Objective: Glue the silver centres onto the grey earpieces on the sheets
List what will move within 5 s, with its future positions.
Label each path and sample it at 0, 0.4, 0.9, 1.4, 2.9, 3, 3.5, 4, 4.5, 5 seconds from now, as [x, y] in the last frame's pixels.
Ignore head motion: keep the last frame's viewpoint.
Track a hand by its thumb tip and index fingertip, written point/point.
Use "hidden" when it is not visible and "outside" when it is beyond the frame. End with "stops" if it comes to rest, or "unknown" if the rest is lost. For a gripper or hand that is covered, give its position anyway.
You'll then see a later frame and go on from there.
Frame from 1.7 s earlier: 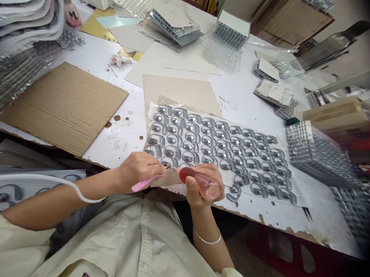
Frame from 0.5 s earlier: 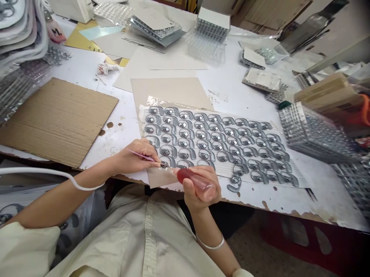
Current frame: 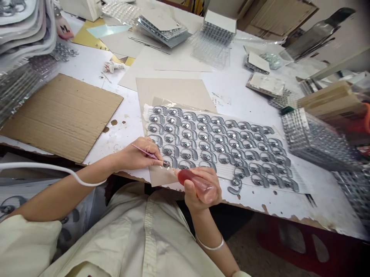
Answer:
red glue squeeze bottle: [197, 184] [197, 183] [195, 184] [192, 183] [240, 141] [237, 130] [201, 142] [197, 142] [195, 142] [191, 142]
pink tweezers: [147, 153] [147, 152] [147, 151] [148, 151] [147, 148] [150, 160] [151, 170] [151, 173] stops
left hand: [164, 164]/[161, 164] [163, 164]/[162, 164] [163, 164]/[161, 164] [163, 163]/[162, 163] [166, 156]/[165, 153] [168, 159]/[170, 156] [165, 158]/[168, 157] [164, 159]/[167, 158] stops
right hand: [185, 178]/[196, 173] [187, 176]/[195, 173] [185, 179]/[194, 174] [181, 179]/[191, 172] [254, 133]/[236, 131] [239, 125]/[229, 122] [192, 139]/[196, 136] [189, 141]/[193, 137] [185, 141]/[191, 136] [180, 141]/[187, 136]

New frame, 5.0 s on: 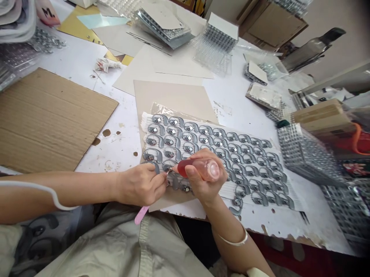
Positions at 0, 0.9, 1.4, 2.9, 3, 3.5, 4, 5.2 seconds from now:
red glue squeeze bottle: [198, 168] [200, 170] [201, 170] [213, 191] [210, 193] [207, 191] [204, 195] [190, 209]
pink tweezers: [149, 201] [147, 200] [147, 200] [145, 188] [145, 189] [145, 187] [145, 186] [145, 180]
left hand: [164, 184]/[165, 181] [163, 182]/[159, 184] [163, 183]/[161, 183] [166, 178]/[167, 181] [166, 179]/[167, 181] [166, 178]/[167, 180] stops
right hand: [185, 166]/[193, 160] [187, 166]/[195, 161] [188, 166]/[196, 161] [202, 188]/[211, 177] [199, 188]/[210, 179] [196, 187]/[207, 178] [190, 189]/[202, 181] [177, 202]/[188, 192]

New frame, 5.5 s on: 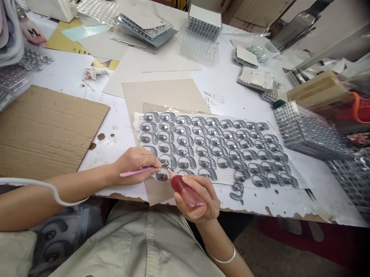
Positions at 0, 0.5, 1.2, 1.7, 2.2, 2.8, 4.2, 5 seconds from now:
red glue squeeze bottle: [187, 195] [186, 192] [188, 193] [194, 187] [256, 143] [193, 143] [189, 143] [188, 143]
pink tweezers: [140, 171] [140, 168] [140, 167] [139, 168] [143, 157] [147, 170] stops
left hand: [160, 168]/[159, 169] [159, 167]/[158, 168] [159, 167]/[157, 169] [159, 166]/[158, 168] [167, 160]/[165, 158] [161, 156]/[163, 158] [159, 155]/[159, 159] [159, 155]/[159, 158]
right hand: [175, 190]/[183, 179] [176, 188]/[182, 176] [177, 189]/[184, 177] [183, 184]/[190, 176] [261, 138]/[250, 130] [183, 138]/[188, 135] [179, 138]/[183, 137] [178, 139]/[184, 138]

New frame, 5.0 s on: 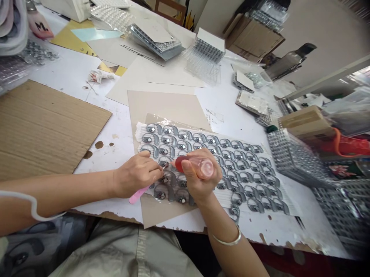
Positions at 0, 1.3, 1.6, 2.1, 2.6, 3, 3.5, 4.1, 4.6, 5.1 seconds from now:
red glue squeeze bottle: [194, 165] [198, 167] [197, 170] [196, 173] [195, 173] [195, 173] [194, 173] stops
pink tweezers: [144, 188] [144, 184] [144, 184] [143, 176] [144, 174] [144, 172] [144, 171] [144, 169] [144, 166] [144, 165]
right hand: [183, 160]/[190, 159] [186, 162]/[195, 160] [184, 164]/[194, 163] [183, 167]/[192, 165] [182, 167]/[191, 165] [181, 167]/[191, 165] [182, 167]/[190, 165] [182, 167]/[189, 165] [180, 168]/[187, 165] [179, 167]/[186, 165]

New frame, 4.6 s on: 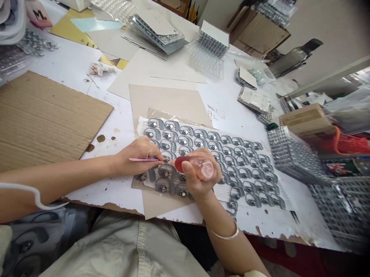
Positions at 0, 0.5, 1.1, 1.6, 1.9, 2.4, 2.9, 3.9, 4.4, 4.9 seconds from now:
red glue squeeze bottle: [194, 167] [193, 166] [243, 148] [236, 128] [211, 143] [206, 143] [193, 143] stops
pink tweezers: [146, 160] [146, 159] [144, 157] [150, 139] [144, 134] [148, 155] [148, 165] stops
left hand: [163, 162]/[161, 164] [163, 162]/[162, 164] [165, 162]/[165, 162] [168, 141]/[166, 140] [161, 135]/[160, 134] [165, 152]/[165, 151] [165, 151]/[163, 154] [164, 150]/[159, 155] [164, 150]/[160, 155] [165, 151]/[161, 154]
right hand: [182, 161]/[190, 158] [182, 160]/[189, 158] [270, 133]/[242, 143] [249, 117]/[230, 121] [215, 134]/[209, 136] [201, 136]/[202, 136] [184, 139]/[188, 138] stops

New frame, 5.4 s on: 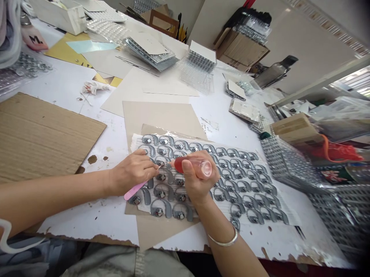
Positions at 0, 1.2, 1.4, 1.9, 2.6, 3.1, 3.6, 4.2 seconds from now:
red glue squeeze bottle: [193, 165] [189, 168] [189, 170] [188, 170] [187, 171] [185, 173] stops
pink tweezers: [140, 184] [140, 181] [140, 178] [139, 173] [139, 165] [138, 162] stops
right hand: [183, 159]/[186, 161] [179, 163]/[184, 163] [178, 164]/[184, 163] [178, 166]/[185, 163] [176, 166]/[183, 165] [175, 168]/[181, 165] stops

